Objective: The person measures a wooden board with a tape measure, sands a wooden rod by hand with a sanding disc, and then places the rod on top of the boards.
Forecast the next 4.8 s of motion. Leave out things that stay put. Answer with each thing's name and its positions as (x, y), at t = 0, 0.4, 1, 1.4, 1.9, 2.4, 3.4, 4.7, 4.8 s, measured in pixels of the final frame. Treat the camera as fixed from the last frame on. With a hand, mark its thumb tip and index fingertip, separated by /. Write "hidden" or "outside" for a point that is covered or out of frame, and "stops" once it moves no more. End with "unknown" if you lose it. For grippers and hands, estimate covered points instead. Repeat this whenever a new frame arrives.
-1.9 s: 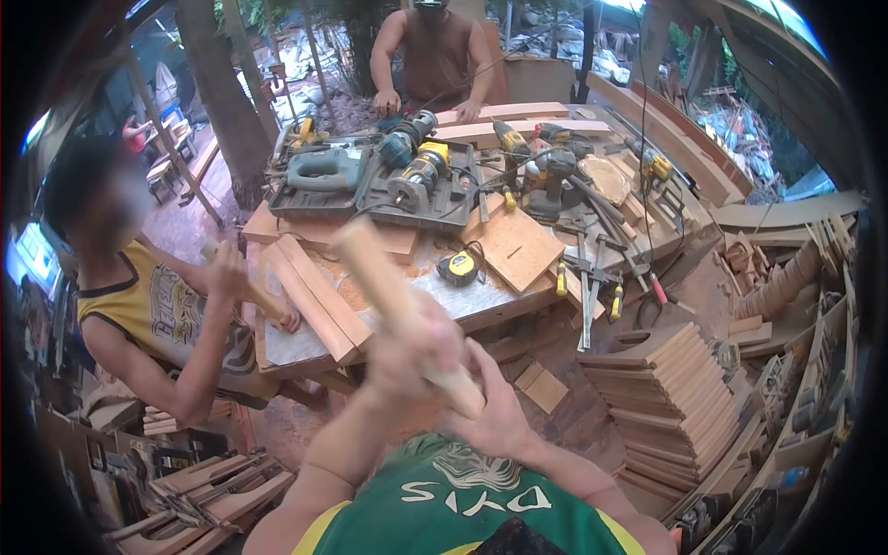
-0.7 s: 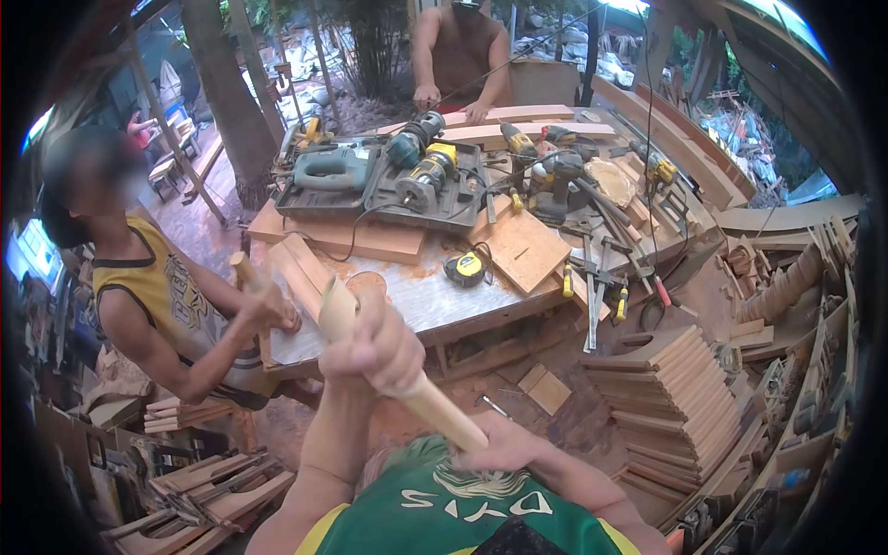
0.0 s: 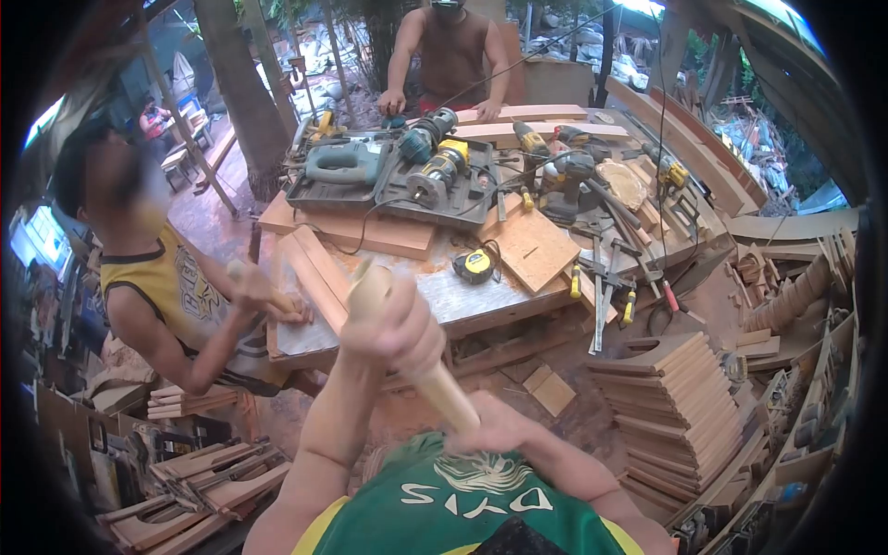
rounded wooden rod: (423, 368) (439, 311) (418, 288) (431, 301) (420, 310) (407, 299) (451, 303) (443, 302) (448, 288)
round perforated sanding disc: (375, 298) (410, 270) (426, 305) (440, 317) (413, 289) (423, 321) (406, 267) (428, 272) (419, 254)
left hand: (392, 347)/(385, 329) (435, 252)/(424, 250) (463, 326)/(451, 302) (468, 332)/(462, 314) (438, 292)/(429, 277) (441, 313)/(436, 296) (424, 248)/(410, 247) (435, 245)/(430, 241) (438, 229)/(429, 229)
right hand: (446, 447)/(451, 438) (459, 362)/(464, 353) (440, 385)/(447, 351) (445, 397)/(466, 330) (452, 404)/(484, 329) (450, 402)/(488, 322) (485, 340)/(492, 326) (458, 380)/(458, 364) (472, 334)/(479, 320)

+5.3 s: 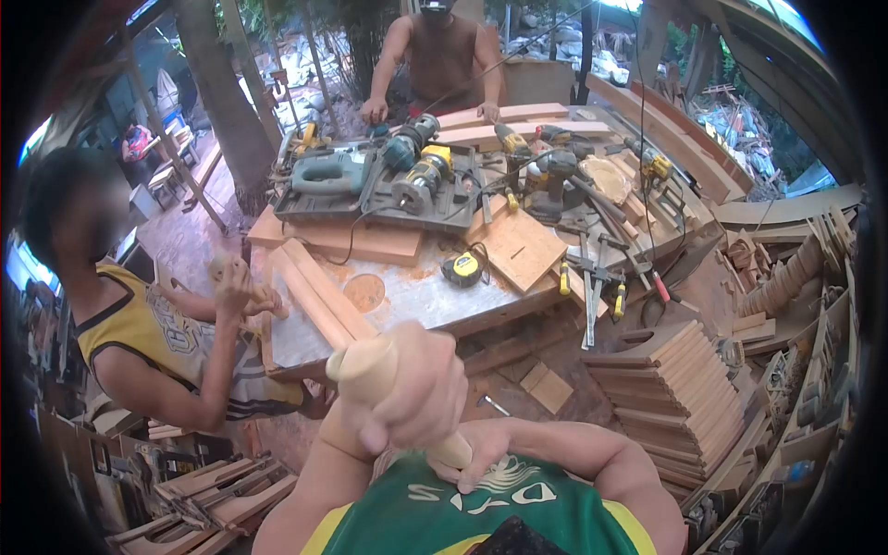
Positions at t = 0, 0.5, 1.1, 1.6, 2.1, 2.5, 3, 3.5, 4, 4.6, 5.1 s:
rounded wooden rod: (409, 413) (436, 289) (412, 327) (424, 315) (396, 335) (390, 337) (455, 314) (485, 306) (442, 351) (409, 352) (410, 355)
round perforated sanding disc: (372, 375) (393, 253) (374, 264) (396, 283) (358, 282) (342, 270) (452, 358) (470, 338) (453, 310) (417, 323) (414, 335)
left hand: (386, 390)/(400, 360) (422, 234)/(413, 241) (396, 286)/(391, 274) (420, 268)/(411, 274) (393, 279)/(378, 270) (376, 264)/(368, 263) (440, 305)/(464, 333) (453, 380)/(460, 377) (428, 406)/(437, 422) (411, 422)/(397, 410) (411, 424)/(386, 401)
right hand: (464, 492)/(456, 479) (453, 318)/(459, 308) (432, 399)/(430, 389) (444, 345)/(448, 335) (422, 386)/(430, 338) (429, 401)/(449, 334) (449, 346)/(447, 313) (467, 315)/(457, 315) (444, 289)/(443, 291) (403, 308)/(402, 311) (399, 317)/(400, 318)

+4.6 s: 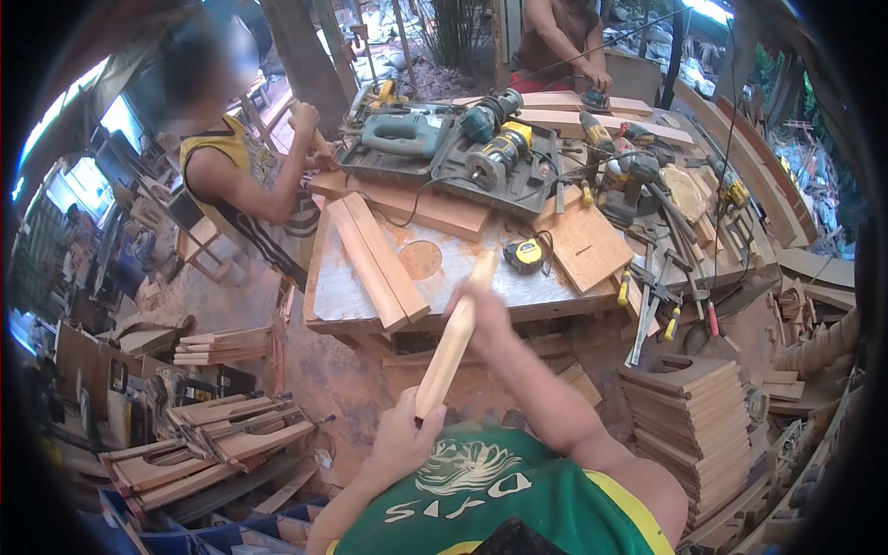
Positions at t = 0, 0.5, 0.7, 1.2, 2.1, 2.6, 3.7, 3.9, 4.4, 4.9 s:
rounded wooden rod: (455, 336) (456, 340) (463, 333) (461, 342) (469, 350) (461, 345) (468, 332) (463, 331) (459, 324) (468, 324)
round perforated sanding disc: (469, 305) (464, 318) (491, 283) (546, 263) (463, 347) (501, 315) (494, 305) (473, 310) (487, 293) (474, 310)
left hand: (440, 409)/(428, 393) (439, 410)/(420, 381) (436, 421)/(420, 392) (422, 424)/(409, 393) (452, 379)/(441, 360) (443, 372)/(430, 354) (456, 363)/(439, 350) (442, 358)/(440, 367) (448, 355)/(436, 343) (467, 340)/(449, 323)
right hand: (458, 288)/(456, 290) (452, 296)/(453, 297) (484, 260)/(481, 262) (555, 241)/(553, 239) (472, 352)/(471, 332) (512, 320)/(507, 311) (501, 321)/(487, 304) (483, 329)/(469, 313) (497, 308)/(482, 290) (482, 333)/(469, 316)

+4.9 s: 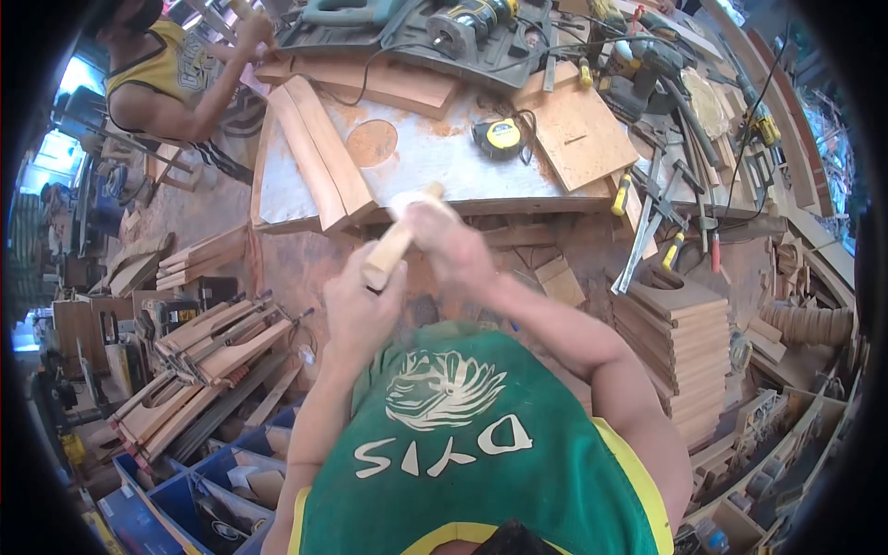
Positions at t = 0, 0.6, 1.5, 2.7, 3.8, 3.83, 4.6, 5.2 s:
rounded wooden rod: (402, 236) (411, 225) (373, 204) (383, 197) (385, 224) (383, 228) (474, 201) (454, 191)
round perforated sanding disc: (419, 212) (397, 217) (368, 192) (397, 170) (396, 169) (383, 189) (431, 182) (434, 181)
left hand: (400, 257)/(379, 234) (407, 261)/(390, 241) (360, 239)/(353, 211) (368, 235)/(353, 216) (356, 257)/(341, 219) (358, 256)/(344, 217) (429, 192)/(416, 170) (437, 221)/(428, 184)
right hand: (430, 241)/(411, 220) (415, 244)/(390, 221) (387, 226)/(366, 195) (414, 199)/(391, 172) (415, 168)/(400, 170) (406, 176)/(393, 178) (486, 255)/(487, 249) (473, 244)/(469, 212)

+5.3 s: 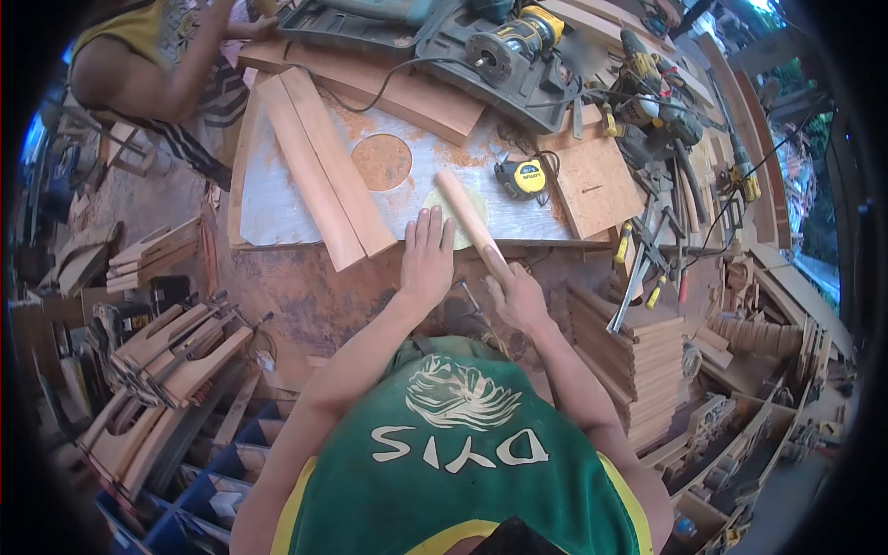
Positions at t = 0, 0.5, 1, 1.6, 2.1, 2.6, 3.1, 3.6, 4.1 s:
rounded wooden rod: (475, 229) (473, 221) (481, 231) (524, 282) (546, 299) (519, 325) (554, 347) (505, 360) (498, 381)
round perforated sanding disc: (452, 218) (453, 216) (454, 212) (453, 214) (499, 293) (494, 307) (547, 351) (462, 335) (494, 392)
left hand: (446, 255)/(445, 219) (444, 246)/(441, 217) (443, 246)/(440, 215) (446, 247)/(442, 218) (497, 317)/(489, 281) (492, 309)/(489, 274) (474, 376)/(562, 290) (475, 323)/(484, 309) (495, 377)/(500, 371)
right hand: (490, 283)/(489, 248) (496, 267)/(488, 230) (505, 280)/(493, 241) (550, 334)/(546, 293) (572, 365)/(564, 305) (545, 390)/(540, 331) (598, 387)/(551, 343) (539, 407)/(534, 374) (543, 429)/(534, 404)

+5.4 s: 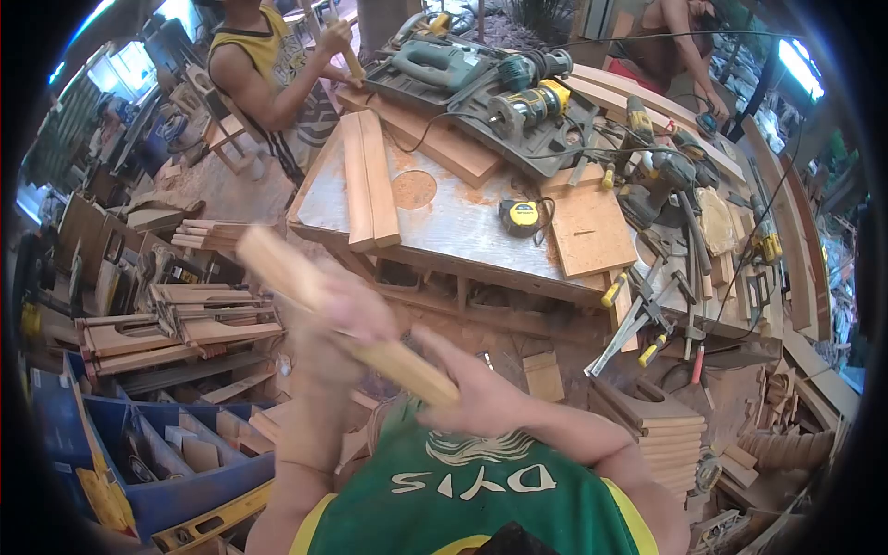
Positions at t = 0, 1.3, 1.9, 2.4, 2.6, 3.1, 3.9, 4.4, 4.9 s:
rounded wooden rod: (350, 322) (397, 283) (401, 281) (424, 299) (413, 314) (384, 284) (383, 321) (386, 282) (536, 256)
round perforated sanding disc: (337, 312) (388, 301) (396, 291) (399, 272) (347, 255) (428, 322) (287, 249) (390, 288) (382, 277)
left hand: (338, 300)/(338, 284) (374, 254)/(382, 256) (432, 304)/(422, 281) (429, 292)/(427, 273) (402, 276)/(388, 261) (415, 310)/(412, 314) (328, 262)/(333, 259) (393, 270)/(406, 285) (379, 273)/(397, 249)
right hand: (422, 411)/(417, 326) (451, 387)/(469, 305) (464, 417)/(431, 376) (455, 409)/(445, 355) (467, 400)/(474, 321) (463, 375)/(497, 289) (465, 388)/(481, 310) (448, 414)/(418, 347) (562, 384)/(517, 342)

